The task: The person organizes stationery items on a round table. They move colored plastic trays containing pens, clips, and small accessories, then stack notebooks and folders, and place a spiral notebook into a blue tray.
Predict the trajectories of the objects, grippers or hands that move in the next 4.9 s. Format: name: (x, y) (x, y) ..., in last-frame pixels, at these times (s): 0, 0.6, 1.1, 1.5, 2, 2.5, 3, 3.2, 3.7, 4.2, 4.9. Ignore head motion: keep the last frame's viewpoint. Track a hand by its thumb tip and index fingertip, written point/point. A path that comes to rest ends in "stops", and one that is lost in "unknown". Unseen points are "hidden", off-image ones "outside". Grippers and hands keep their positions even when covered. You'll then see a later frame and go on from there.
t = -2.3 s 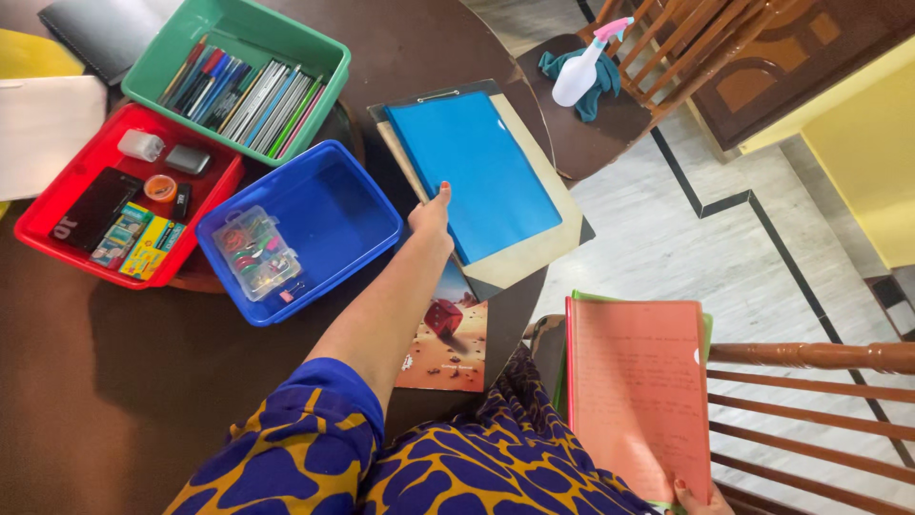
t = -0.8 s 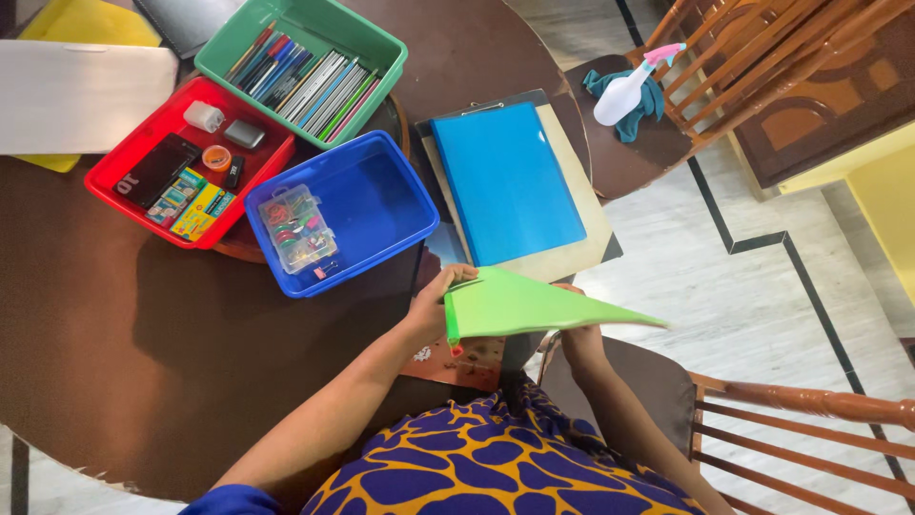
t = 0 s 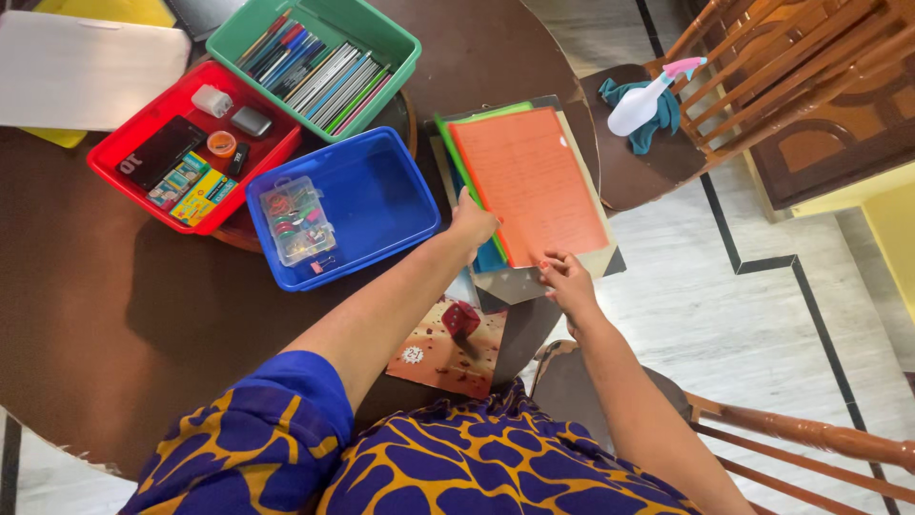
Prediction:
orange folder: (529, 186) (557, 170) (533, 181) (519, 206) stops
green folder: (460, 160) (473, 173) (462, 167) (461, 204) stops
beige clipboard with black corners: (518, 285) (518, 285) (518, 285) (518, 285) (518, 285) (518, 285) (518, 285) (518, 285) (505, 303) (514, 295) (515, 311)
notebook with red dice cover: (452, 335) (452, 335) (452, 335) (452, 335) (447, 338) (425, 345) (389, 360) (369, 365) (342, 374) (319, 391) (339, 382)
left hand: (499, 221)/(470, 186) (491, 255)/(476, 213) (476, 265)/(482, 220) (482, 301)/(458, 248) (435, 337)/(414, 300) (408, 382)/(389, 326) (363, 375)/(356, 333) (337, 387)/(330, 343) (307, 388)/(302, 334) (265, 403)/(269, 349) (282, 358)/(267, 331)
right hand: (545, 266)/(548, 252) (505, 252)/(520, 217) (496, 279)/(498, 247) (505, 299)/(504, 270) (483, 387)/(494, 360) (451, 387)/(439, 377) (424, 419)/(407, 403) (417, 421)/(400, 405) (478, 354)/(478, 310) (511, 337)/(535, 299) (503, 343)/(535, 302)

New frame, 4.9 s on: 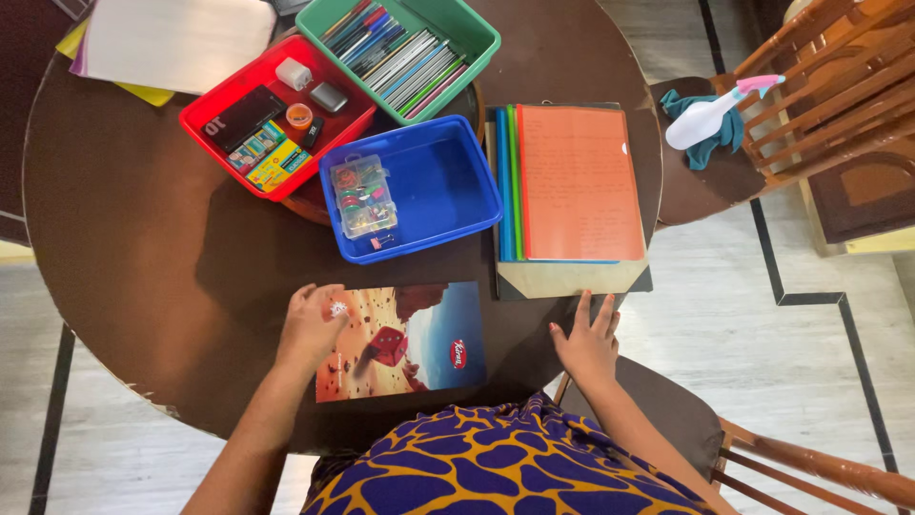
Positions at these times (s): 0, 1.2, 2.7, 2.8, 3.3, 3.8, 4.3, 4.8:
notebook with red dice cover: (400, 340) (404, 365) stops
black spiral notebook: outside outside outside outside outside outside outside (289, 9)
white and purple folder: (176, 42) (176, 42) (176, 42) (176, 42) (176, 42) (176, 42) (180, 89) (184, 96)
yellow plastic folder: (147, 94) (147, 94) (147, 94) (147, 94) (147, 94) (147, 94) (147, 94) (191, 10)
left hand: (346, 312)/(333, 286) (276, 342)/(224, 280) (185, 343)/(191, 287) (189, 339)/(196, 282) (151, 283)/(162, 233) (98, 157)/(81, 115) (132, 123)/(95, 66) (130, 127)/(108, 61)
right hand: (551, 327)/(588, 291) (407, 317)/(430, 255) (286, 343)/(317, 288) (285, 340)/(314, 284) (238, 298)/(270, 248) (163, 195)/(176, 163) (246, 84)/(262, 60) (289, 68)/(314, 33)

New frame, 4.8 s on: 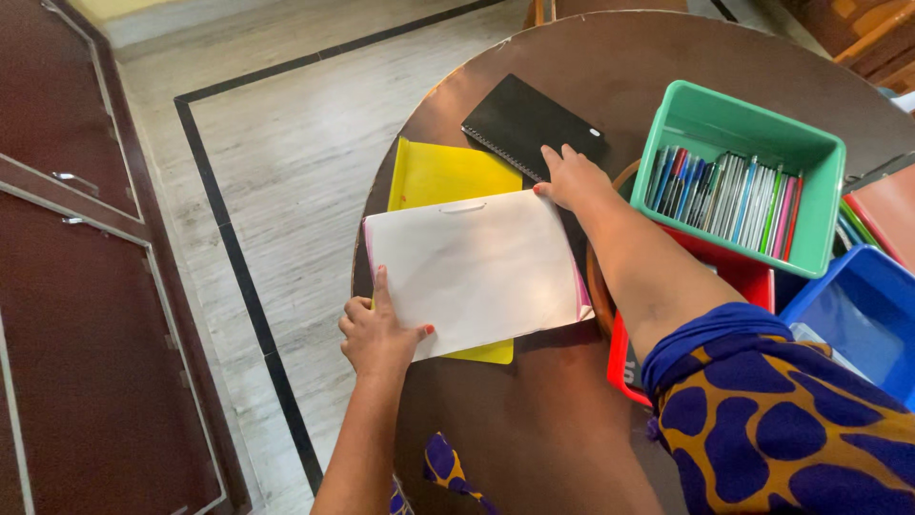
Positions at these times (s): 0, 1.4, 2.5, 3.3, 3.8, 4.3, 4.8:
black spiral notebook: (533, 130) (504, 396) outside outside outside outside outside
white and purple folder: (475, 273) (459, 488) outside stops
yellow plastic folder: (450, 175) (391, 345) (659, 396) stops
left hand: (431, 333)/(379, 268) outside/(371, 477) outside outside outside outside outside
right hand: (536, 191)/(548, 144) (524, 461)/(490, 434) outside outside outside outside outside

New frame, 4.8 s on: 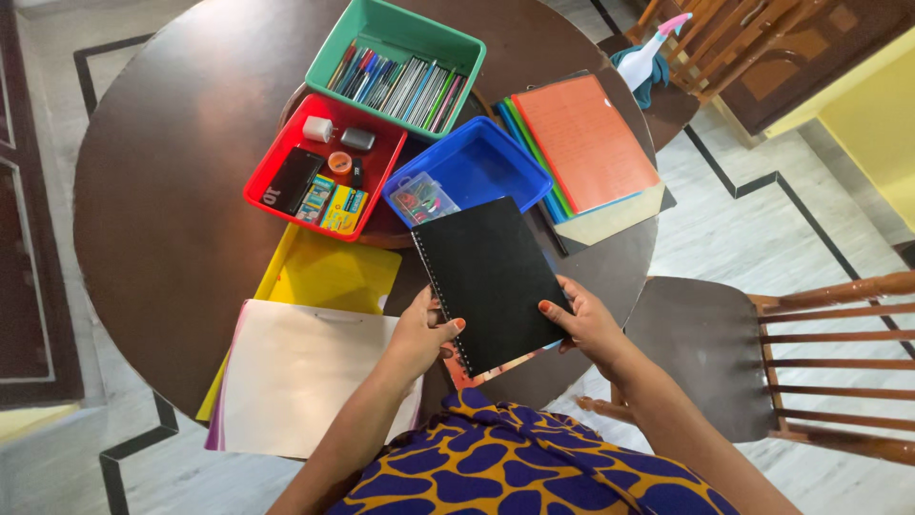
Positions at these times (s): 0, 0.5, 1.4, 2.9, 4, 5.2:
black spiral notebook: (493, 285) (489, 249) (485, 160) (519, 148) (524, 148) (461, 171)
clear plastic box of clips: (423, 199) (423, 199) (423, 199) (411, 180) (427, 154) (404, 182)
left hand: (462, 324)/(453, 287) (453, 295)/(437, 254) (472, 198)/(433, 175) (462, 206)/(419, 164) (438, 188)/(436, 160) (415, 216)/(408, 180)
right hand: (541, 303)/(539, 281) (539, 264)/(542, 243) (524, 158)/(521, 148) (556, 127)/(545, 127) (562, 124)/(550, 124) (473, 144)/(465, 111)

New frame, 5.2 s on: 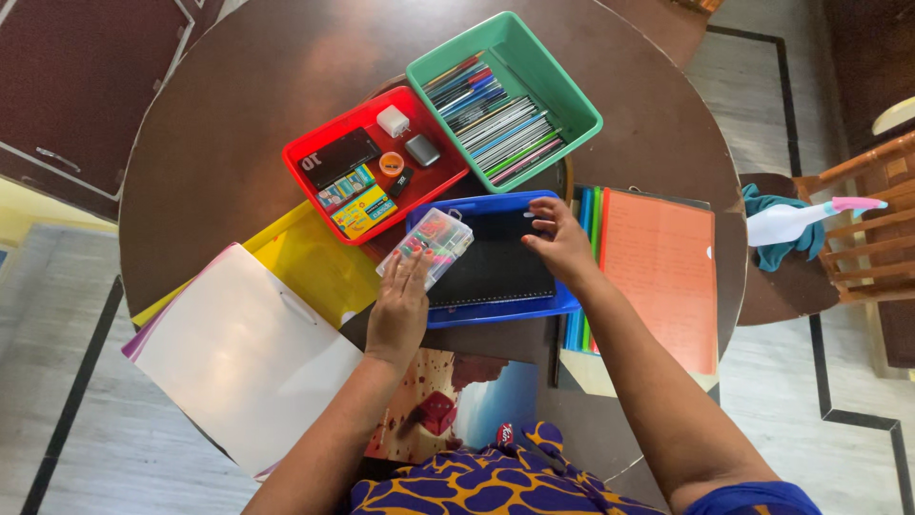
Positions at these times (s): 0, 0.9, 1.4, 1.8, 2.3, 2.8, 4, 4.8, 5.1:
black spiral notebook: (495, 260) (511, 239) (493, 256) (493, 253) (496, 247) (500, 225) (503, 234) (507, 233) (511, 232)
clear plastic box of clips: (426, 249) (427, 248) (411, 241) (412, 240) (411, 242) (404, 246) (415, 249) stops
left hand: (417, 287)/(426, 253) (420, 290)/(421, 254) (400, 283)/(394, 243) (403, 283)/(396, 241) (400, 283)/(396, 244) (398, 286)/(383, 249) (402, 294)/(396, 255) (409, 296)/(418, 263) (411, 293)/(421, 256)
right hand: (522, 241)/(532, 205) (483, 293)/(475, 282) (462, 304)/(443, 309) (458, 300)/(466, 300) (457, 295)/(446, 294) (488, 267)/(456, 243) (474, 287)/(475, 284) (478, 299)/(487, 303) (492, 317)/(479, 303)

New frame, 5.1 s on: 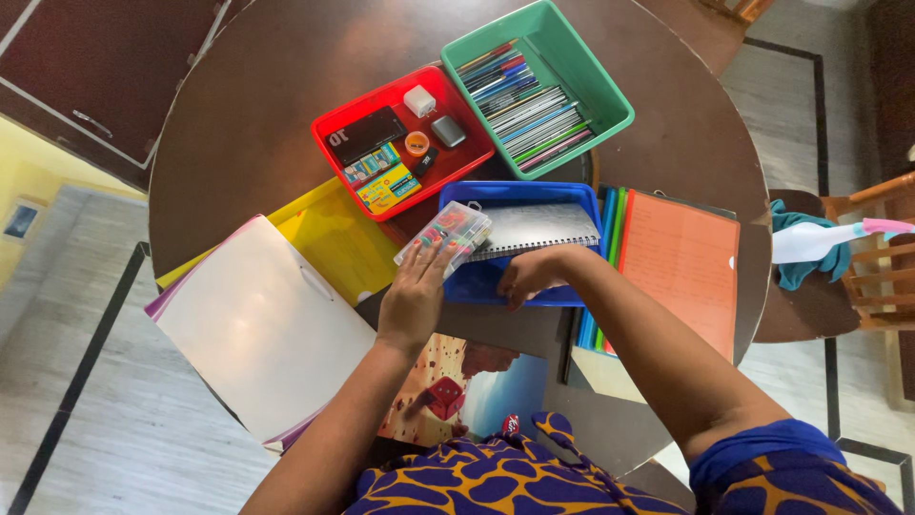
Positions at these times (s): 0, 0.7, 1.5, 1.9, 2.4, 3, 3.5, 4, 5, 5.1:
black spiral notebook: (535, 229) (528, 249) stops
clear plastic box of clips: (443, 240) (470, 251) (493, 242) (490, 236) (485, 237) stops
pink binder clip: hidden (540, 286) (565, 318) (574, 293) (532, 298) (514, 297) stops
left hand: (436, 281)/(448, 245) (456, 285)/(478, 262) (489, 291)/(502, 258) (463, 260)/(482, 248) (484, 291)/(480, 257) (426, 357)/(426, 318) (348, 353)/(337, 316) (226, 378)/(217, 374) (210, 352)/(217, 329) (234, 349)/(242, 328)
right hand: (511, 312)/(499, 297) (529, 295)/(528, 293) (561, 320)/(559, 320) (573, 301)/(570, 287) (547, 303)/(544, 290) (518, 372)/(506, 366) (454, 399)/(445, 393) (353, 397)/(341, 359) (347, 394)/(372, 369) (374, 400)/(398, 372)

